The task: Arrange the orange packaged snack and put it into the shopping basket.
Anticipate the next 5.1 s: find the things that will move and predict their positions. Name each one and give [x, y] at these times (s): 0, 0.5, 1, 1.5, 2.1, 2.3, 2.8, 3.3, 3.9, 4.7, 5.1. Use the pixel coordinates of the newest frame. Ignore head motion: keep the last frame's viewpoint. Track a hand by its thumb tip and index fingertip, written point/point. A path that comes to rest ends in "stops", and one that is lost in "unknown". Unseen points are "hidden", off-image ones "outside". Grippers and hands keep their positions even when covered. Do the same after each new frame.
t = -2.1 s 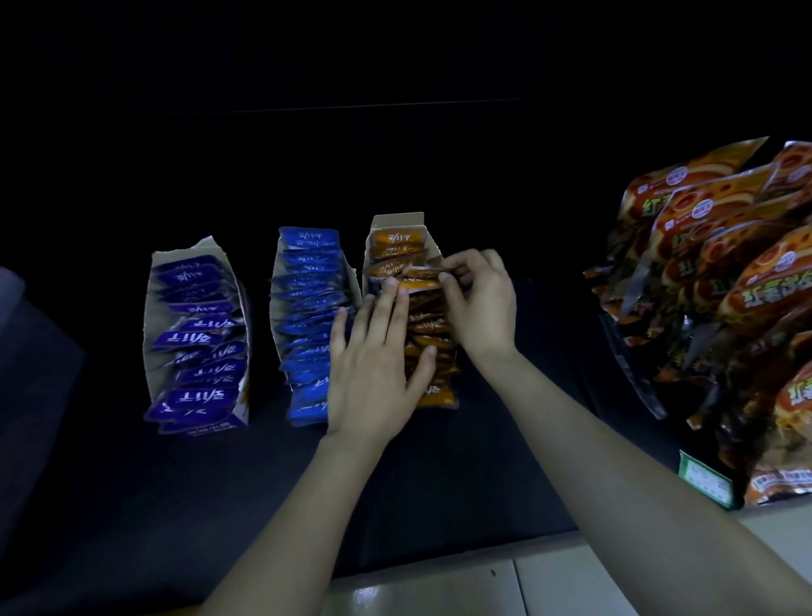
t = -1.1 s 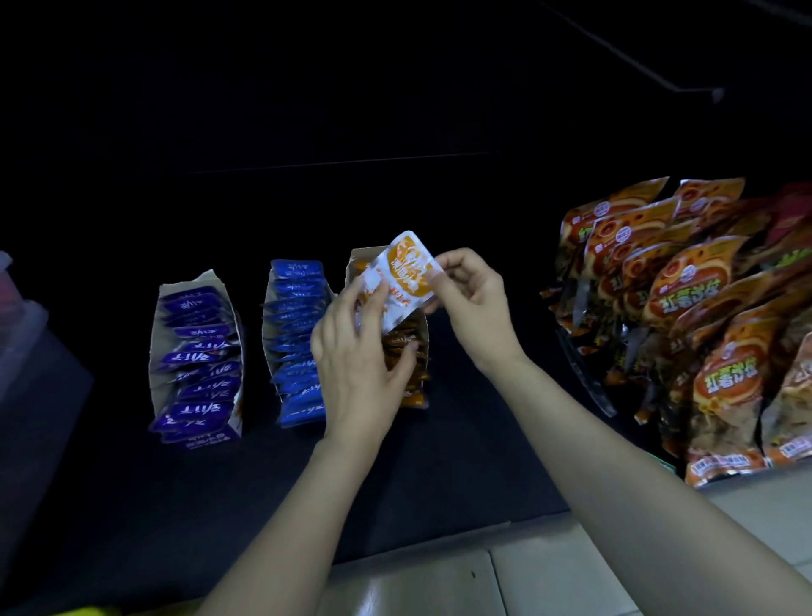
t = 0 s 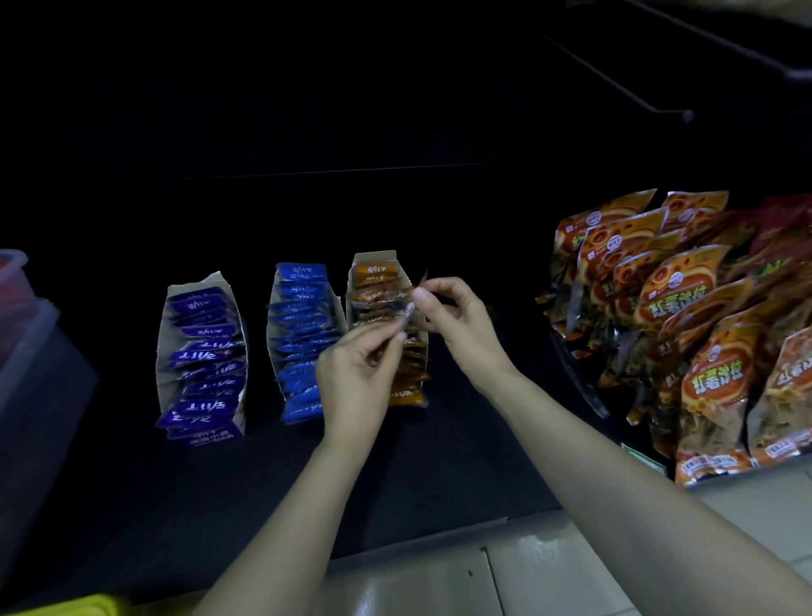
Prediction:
orange and white snack packet: [406, 314] [429, 277] [395, 287] [384, 306] hidden hidden hidden hidden hidden hidden hidden
orange and white snack packet: hidden hidden hidden hidden [381, 301] [380, 300] [391, 293] [412, 309] [394, 329] [428, 273] [388, 290]
left hand: [400, 333]/[404, 311] [397, 347]/[372, 302] [391, 353]/[370, 318] [385, 355]/[371, 305] [390, 354]/[373, 310] [390, 355]/[373, 312] [391, 354]/[374, 315] [429, 356]/[391, 300] [382, 335]/[388, 325] [398, 348]/[369, 301] [395, 360]/[374, 313]
right hand: [410, 296]/[417, 292] [457, 277]/[453, 269] [426, 283]/[421, 277] [400, 309]/[390, 303] [401, 300]/[395, 291] [401, 297]/[395, 292] [437, 285]/[427, 283] [446, 279]/[440, 288] [410, 310]/[414, 289] [458, 271]/[458, 270] [426, 286]/[421, 284]

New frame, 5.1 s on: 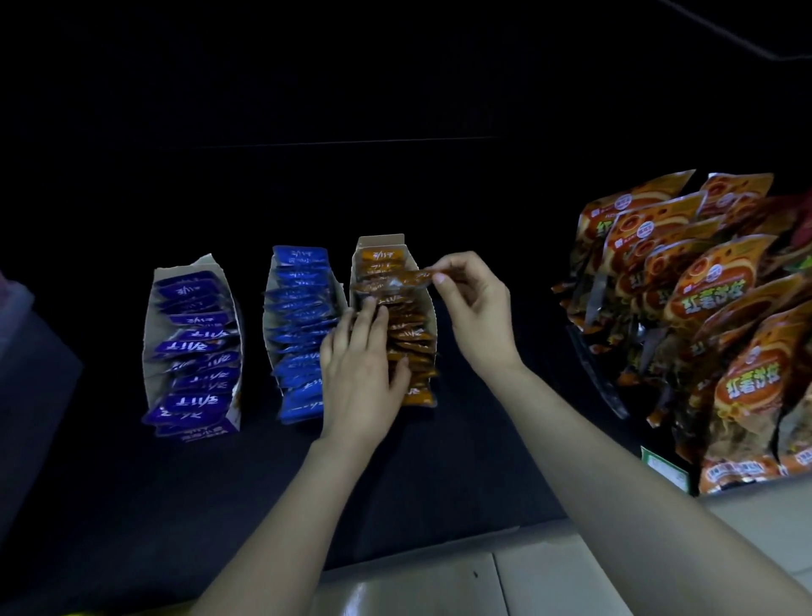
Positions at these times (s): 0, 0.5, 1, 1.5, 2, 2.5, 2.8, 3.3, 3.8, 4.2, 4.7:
orange and white snack packet: hidden hidden [390, 282] [385, 279] [409, 271] [414, 299] [392, 321] [415, 305] [408, 240] [406, 241] [380, 278]
left hand: [403, 355]/[380, 303] [405, 352]/[380, 285] [411, 353]/[388, 306] [410, 354]/[387, 305] [414, 348]/[388, 291] [398, 335]/[399, 306] [382, 325]/[382, 307] [415, 341]/[407, 298] [404, 334]/[373, 272] [403, 331]/[373, 276] [403, 336]/[377, 280]
right hand: [439, 276]/[433, 273] [415, 292]/[407, 285] [424, 281]/[417, 263] [418, 276]/[415, 276] [454, 264]/[449, 259] [438, 276]/[428, 283] [421, 303]/[419, 282] [428, 289]/[429, 283] [442, 228]/[434, 222] [440, 228]/[434, 222] [401, 277]/[394, 274]

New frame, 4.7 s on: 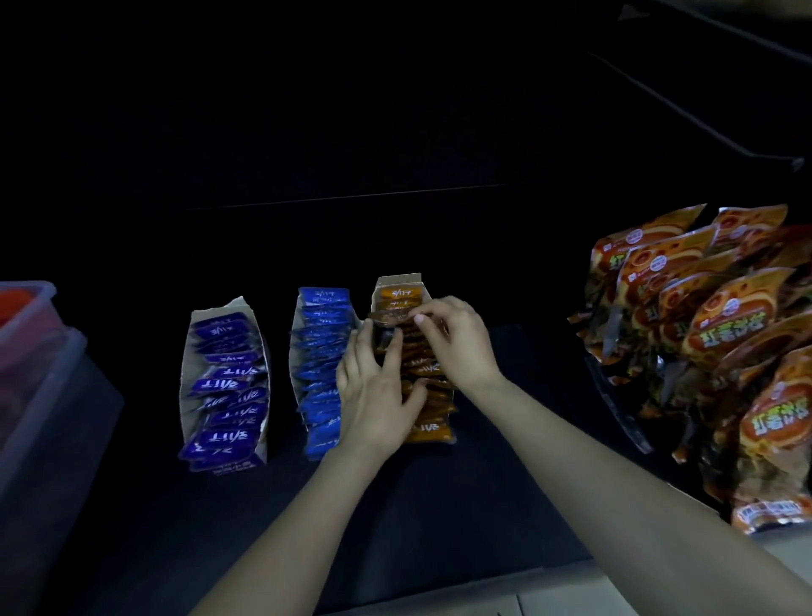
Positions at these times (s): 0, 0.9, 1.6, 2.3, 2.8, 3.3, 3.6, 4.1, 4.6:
orange and white snack packet: hidden [397, 317] [416, 292] [410, 343] [420, 323] [416, 285] [398, 310] hidden hidden
left hand: [421, 373]/[396, 319] [418, 381]/[402, 323] [422, 362]/[392, 306] [388, 335]/[392, 326] [419, 345]/[418, 326] [410, 362]/[387, 319] [403, 367]/[386, 327] [400, 361]/[382, 315] [399, 370]/[389, 330]
right hand: [419, 316]/[412, 313] [408, 315]/[405, 311] [447, 278]/[451, 292] [429, 315]/[424, 300] [424, 315]/[424, 306] [438, 283]/[436, 271] [414, 307]/[411, 303] [415, 310]/[406, 303] [417, 308]/[417, 300]

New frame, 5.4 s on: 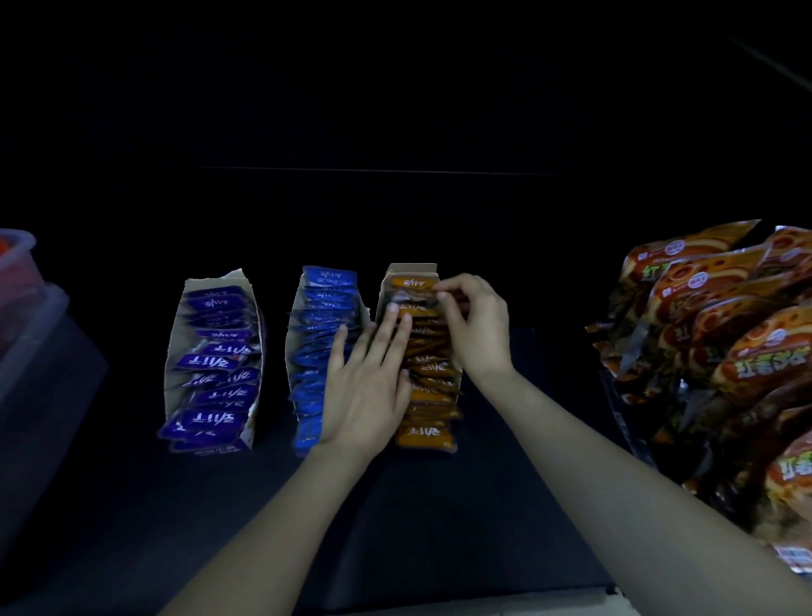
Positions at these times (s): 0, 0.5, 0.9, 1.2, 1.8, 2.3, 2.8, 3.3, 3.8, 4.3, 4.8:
orange and white snack packet: [414, 297] [439, 283] [416, 311] [418, 321] [454, 301] [427, 278] [417, 297] hidden hidden hidden hidden
orange and white snack packet: hidden hidden hidden hidden hidden hidden hidden [408, 293] [416, 289] [453, 275] [442, 297]
left hand: [404, 369]/[399, 317] [430, 352]/[402, 294] [390, 326]/[402, 323] [396, 334]/[409, 323] [430, 356]/[412, 305] [415, 355]/[401, 307] [407, 349]/[396, 291] [406, 358]/[403, 309] [407, 359]/[404, 310] [416, 346]/[396, 295] [433, 350]/[422, 298]
right hand: [444, 291]/[437, 287] [482, 275]/[480, 284] [440, 305]/[438, 287] [441, 312]/[446, 287] [477, 288]/[481, 287] [456, 274]/[455, 265] [430, 303]/[419, 297] [430, 293]/[428, 280] [443, 289]/[443, 283] [485, 279]/[482, 281] [478, 275]/[479, 292]

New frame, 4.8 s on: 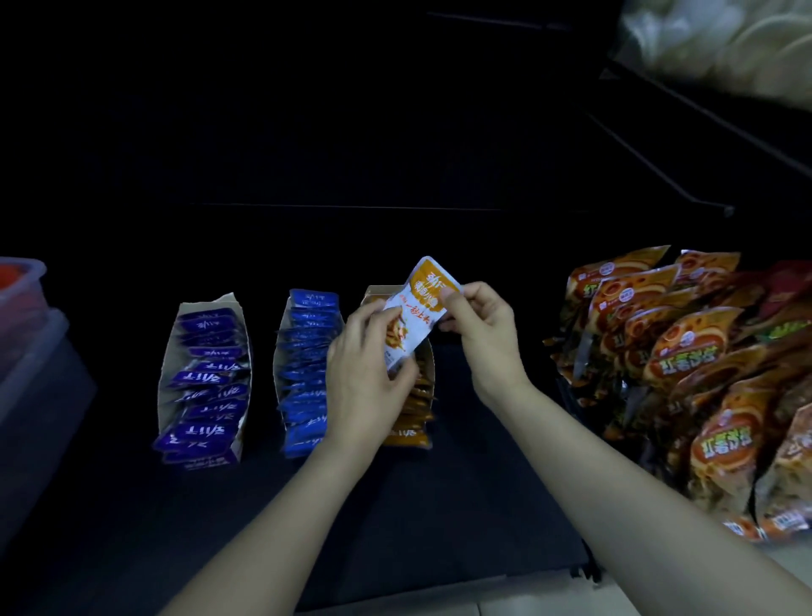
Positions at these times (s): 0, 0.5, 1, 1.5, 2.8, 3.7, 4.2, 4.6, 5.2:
orange and white snack packet: [414, 309] [392, 336] [420, 331] [422, 274] [387, 307] hidden hidden hidden hidden
orange and white snack packet: hidden hidden hidden hidden hidden [388, 305] [432, 284] [413, 320] [405, 335]
left hand: [407, 356]/[397, 311] [366, 339]/[379, 336] [408, 361]/[413, 337] [398, 344]/[375, 295] [387, 356]/[378, 320] [387, 359]/[380, 323] [399, 352]/[382, 311] [403, 346]/[399, 306] [387, 329]/[406, 322]
right hand: [442, 289]/[444, 303] [424, 317]/[425, 298] [429, 317]/[428, 320] [458, 273]/[451, 267] [404, 306]/[401, 297] [405, 305]/[405, 304] [464, 292]/[459, 293] [441, 300]/[435, 307] [432, 312]/[432, 302]

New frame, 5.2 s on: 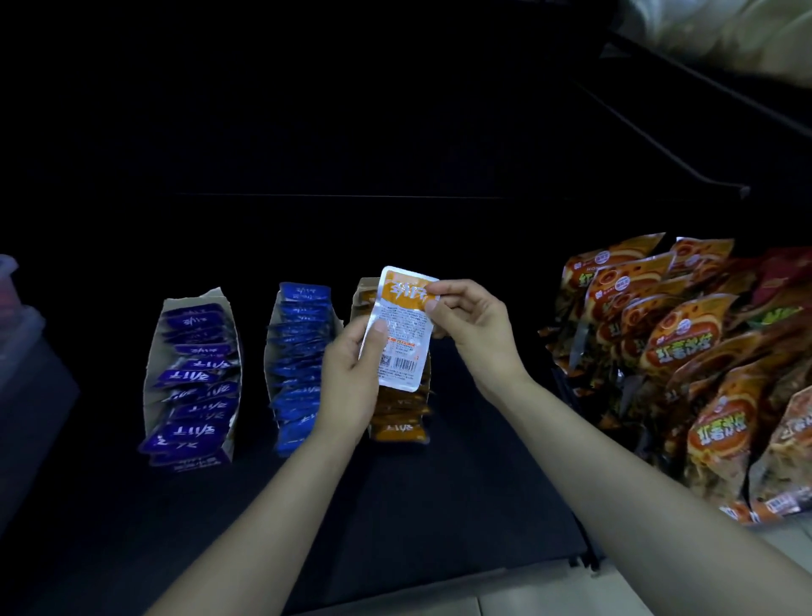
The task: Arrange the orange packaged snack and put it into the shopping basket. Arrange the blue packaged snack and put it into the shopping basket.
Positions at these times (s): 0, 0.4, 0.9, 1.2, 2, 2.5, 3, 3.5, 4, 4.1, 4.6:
orange and white snack packet: [400, 328] [411, 318] [409, 257] [387, 284] [380, 289] stops
blue and white snack packet: [291, 446] [291, 446] [291, 446] [291, 446] [291, 446] [291, 446] [291, 446] [291, 446] [291, 417] [290, 419] [278, 433]
left hand: [382, 323]/[401, 315] [406, 344]/[400, 316] [393, 331]/[369, 289] [391, 339]/[374, 304] [384, 347]/[358, 312] [368, 370]/[351, 335] [306, 426]/[290, 377] [288, 457]/[277, 395] [278, 412]/[282, 394] [279, 416]/[281, 398] [278, 420]/[284, 417]
right hand: [428, 304]/[428, 294] [434, 309]/[425, 307] [442, 261]/[436, 252] [410, 287]/[401, 286] [402, 319]/[412, 287] [379, 355]/[389, 311] [325, 393]/[322, 359] [319, 435]/[333, 426] [316, 402]/[315, 393] [317, 398]/[316, 390] [313, 394]/[314, 389]

